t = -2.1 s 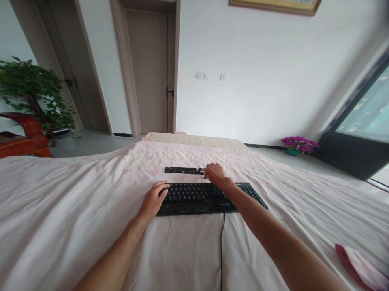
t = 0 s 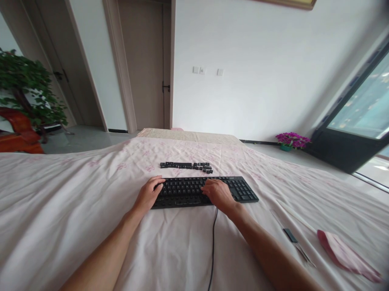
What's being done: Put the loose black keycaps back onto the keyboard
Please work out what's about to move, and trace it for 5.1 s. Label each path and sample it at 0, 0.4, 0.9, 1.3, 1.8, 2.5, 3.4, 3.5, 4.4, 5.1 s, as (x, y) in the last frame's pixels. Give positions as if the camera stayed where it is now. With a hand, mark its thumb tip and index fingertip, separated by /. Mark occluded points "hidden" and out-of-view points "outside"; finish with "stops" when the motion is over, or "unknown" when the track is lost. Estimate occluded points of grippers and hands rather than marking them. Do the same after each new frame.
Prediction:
black keycap: (205, 171) (205, 171) (205, 171) (205, 171) (204, 170) (206, 186) (207, 189) (207, 190) hidden hidden
right hand: (204, 191)/(206, 196) (209, 195)/(203, 195) (214, 178)/(206, 176) (208, 167)/(209, 170) (205, 170)/(206, 171) (208, 185)/(206, 184) (208, 192)/(208, 194) (208, 192)/(209, 195) (215, 174)/(211, 173) (210, 170)/(209, 172)

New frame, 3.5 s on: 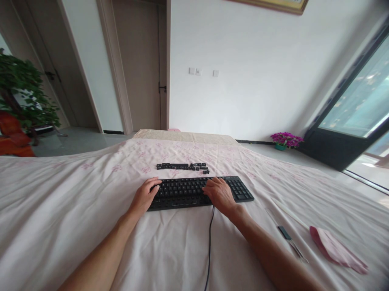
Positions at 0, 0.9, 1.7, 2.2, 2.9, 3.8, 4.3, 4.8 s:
black keycap: (205, 172) (205, 172) (204, 172) (203, 171) (209, 188) (207, 189) hidden hidden
right hand: (204, 192)/(205, 195) (211, 173)/(207, 173) (206, 170)/(206, 172) (205, 171)/(204, 171) (209, 191)/(208, 191) (211, 194)/(207, 192) (214, 176)/(211, 175) (209, 172)/(210, 171)

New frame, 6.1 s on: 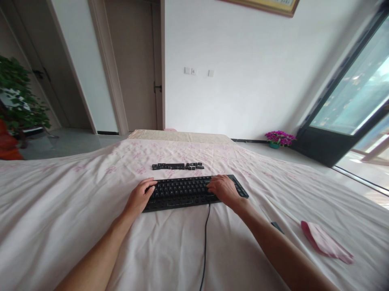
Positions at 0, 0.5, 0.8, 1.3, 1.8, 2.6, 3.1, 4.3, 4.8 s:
left hand: (153, 187)/(157, 183) (153, 186)/(157, 183) (153, 187)/(157, 183) (148, 185)/(151, 179) (151, 190)/(152, 182) (175, 199)/(174, 186) (189, 201)/(186, 186) (164, 195)/(160, 184) (165, 196)/(162, 184)
right hand: (209, 189)/(208, 189) (210, 190)/(211, 194) (214, 194)/(209, 193) (239, 186)/(233, 179) (244, 192)/(245, 186) (241, 193)/(241, 187) stops

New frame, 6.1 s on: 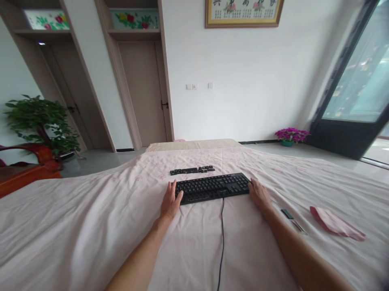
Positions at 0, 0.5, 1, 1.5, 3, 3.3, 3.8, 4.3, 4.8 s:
black keycap: hidden hidden hidden (172, 173) (172, 173) (172, 173) (171, 172) (171, 174) (177, 190)
left hand: (180, 191)/(175, 181) (179, 189)/(173, 181) (179, 189)/(173, 180) (173, 187)/(169, 180) (165, 188)/(169, 184) stops
right hand: (250, 184)/(251, 179) (250, 184)/(251, 178) (250, 184)/(251, 178) (250, 183)/(252, 178) (175, 171)/(175, 171) (174, 170)/(175, 171) (174, 172)/(173, 173) (174, 174)/(172, 174) (181, 190)/(176, 191)

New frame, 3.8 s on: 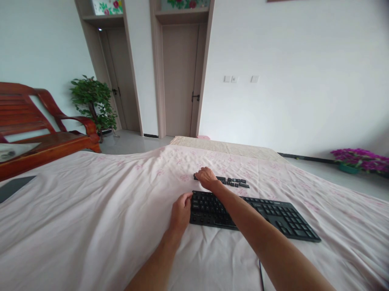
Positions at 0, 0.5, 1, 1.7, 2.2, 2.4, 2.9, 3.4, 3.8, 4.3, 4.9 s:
black keycap: (196, 177) (196, 179) (203, 206) (196, 211) (197, 211) (197, 210) hidden hidden hidden hidden hidden
right hand: (200, 178)/(198, 178) (200, 181)/(197, 180) (209, 209)/(203, 207) (200, 217)/(198, 218) (199, 218)/(197, 218) (200, 217)/(198, 217) (208, 209)/(200, 209) (208, 177)/(207, 178) (205, 176)/(205, 178) (202, 182)/(200, 182) (201, 184)/(198, 184)

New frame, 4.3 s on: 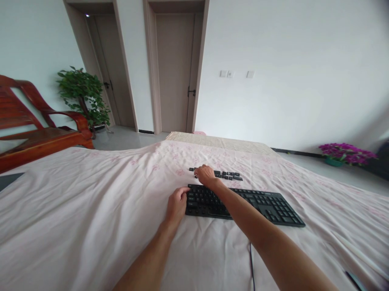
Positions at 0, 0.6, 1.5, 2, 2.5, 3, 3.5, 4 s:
black keycap: (196, 175) (195, 178) (194, 177) (195, 177) (195, 176) (188, 187) (189, 188) (203, 193)
left hand: (185, 193)/(190, 189) (185, 194)/(190, 189) (185, 194)/(191, 190) (185, 194)/(191, 189) (186, 191)/(189, 187) (186, 186)/(186, 184) (188, 186)/(185, 182) (189, 189)/(188, 184)
right hand: (198, 175)/(196, 175) (197, 177)/(194, 178) (195, 178)/(194, 178) (196, 178)/(195, 178) (195, 177)/(194, 176) (188, 188)/(188, 192) (192, 190)/(188, 188) (204, 193)/(202, 191)

